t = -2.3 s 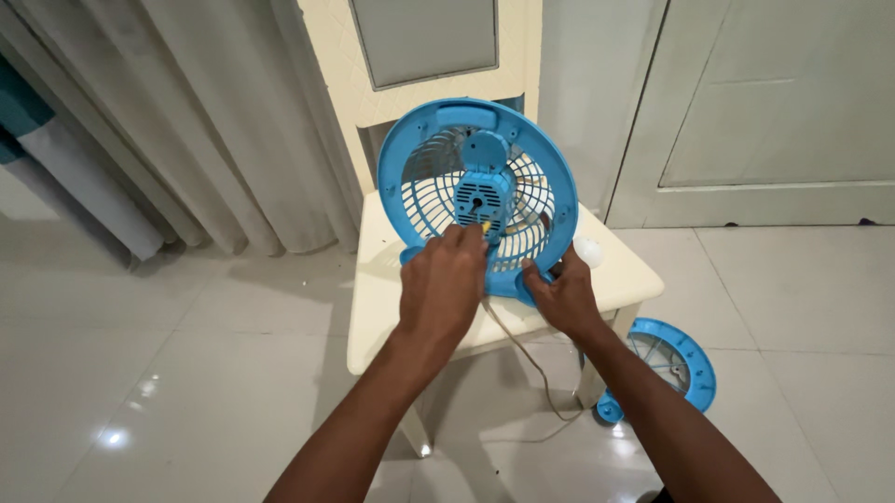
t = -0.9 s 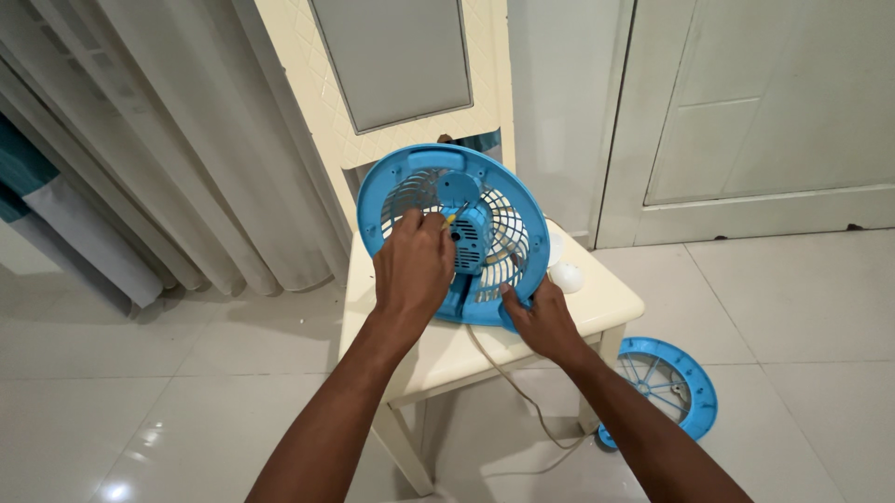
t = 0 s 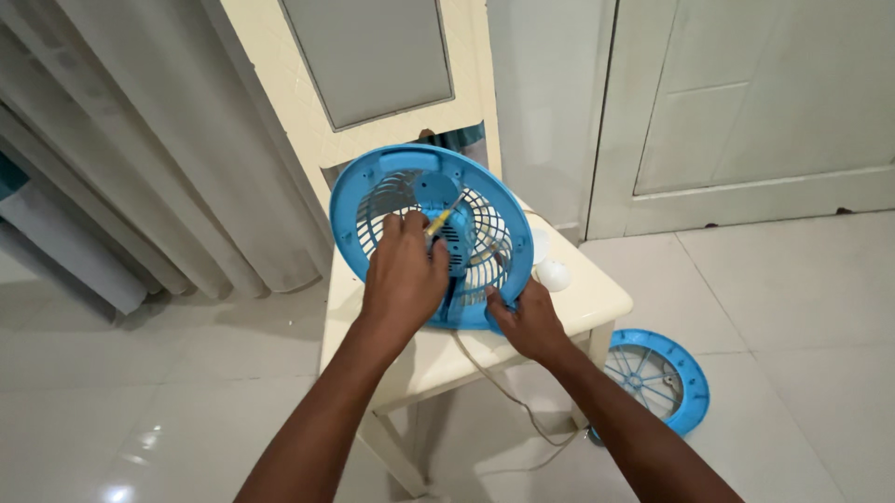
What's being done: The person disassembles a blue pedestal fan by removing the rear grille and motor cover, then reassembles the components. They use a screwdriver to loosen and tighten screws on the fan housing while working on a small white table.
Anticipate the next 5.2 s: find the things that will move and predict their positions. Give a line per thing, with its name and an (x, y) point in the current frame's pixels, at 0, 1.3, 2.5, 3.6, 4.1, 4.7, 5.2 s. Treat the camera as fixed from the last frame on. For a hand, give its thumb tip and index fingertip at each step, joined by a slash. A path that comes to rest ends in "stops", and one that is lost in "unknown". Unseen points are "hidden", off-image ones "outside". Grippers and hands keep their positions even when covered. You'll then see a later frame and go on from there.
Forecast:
left hand: (438, 236)/(427, 226) (424, 251)/(415, 237) (434, 224)/(423, 222) (431, 227)/(417, 204) (425, 225)/(412, 208) (437, 226)/(425, 219) (437, 232)/(431, 221)

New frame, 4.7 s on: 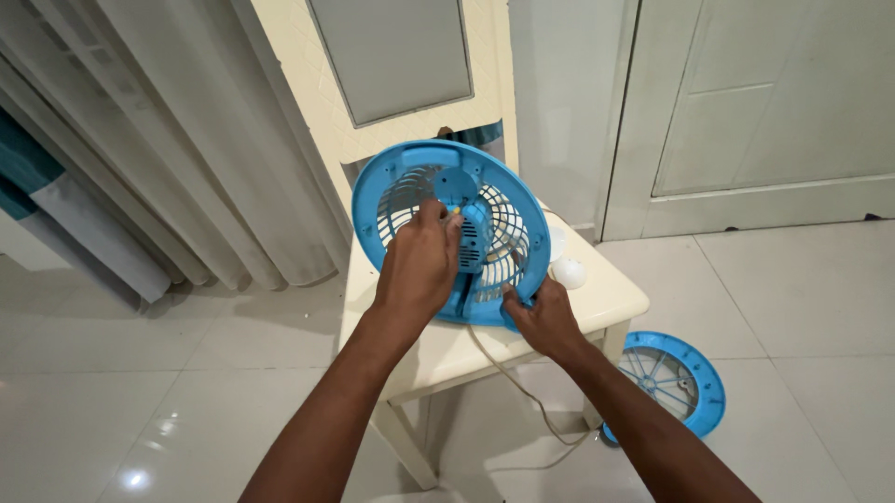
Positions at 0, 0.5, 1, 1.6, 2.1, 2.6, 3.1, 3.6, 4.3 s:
blue fan housing with motor: (450, 232) (454, 232) (451, 230) (453, 232) (453, 230) (457, 233) (464, 227) (475, 225) (481, 225)
yellow-handled screwdriver: (456, 211) (458, 212) (456, 209) hidden hidden hidden (402, 248) (371, 291) (386, 295)
left hand: (457, 222)/(445, 214) (458, 227)/(452, 217) (441, 244)/(447, 217) (441, 237)/(445, 216) (436, 236)/(440, 217) (438, 237)/(446, 221) (393, 285)/(392, 247) (376, 311)/(369, 294) (389, 322)/(393, 306)
right hand: (507, 289)/(515, 282) (508, 290)/(516, 281) (507, 290)/(516, 286) (506, 290)/(516, 282) (507, 289)/(515, 277) (507, 289)/(515, 264) (513, 278)/(526, 251) (515, 274)/(537, 251) (586, 237)/(589, 216)

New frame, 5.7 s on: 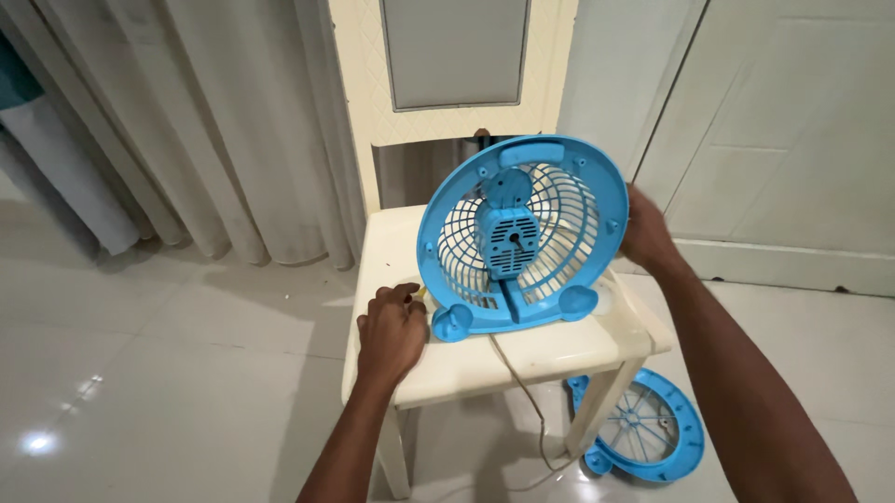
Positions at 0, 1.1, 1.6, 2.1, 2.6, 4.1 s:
white fan blade: hidden (555, 257) (550, 248) (536, 252) (526, 255) (517, 254)
left hand: (417, 305)/(415, 290) (462, 296)/(431, 250) (469, 307)/(450, 264) (470, 298)/(450, 263) (459, 296)/(453, 274) (457, 296)/(455, 285)
right hand: (598, 214)/(604, 191) (544, 284)/(564, 254) (539, 274)/(560, 246) (529, 275)/(541, 242) (534, 272)/(532, 242) (518, 274)/(557, 219)

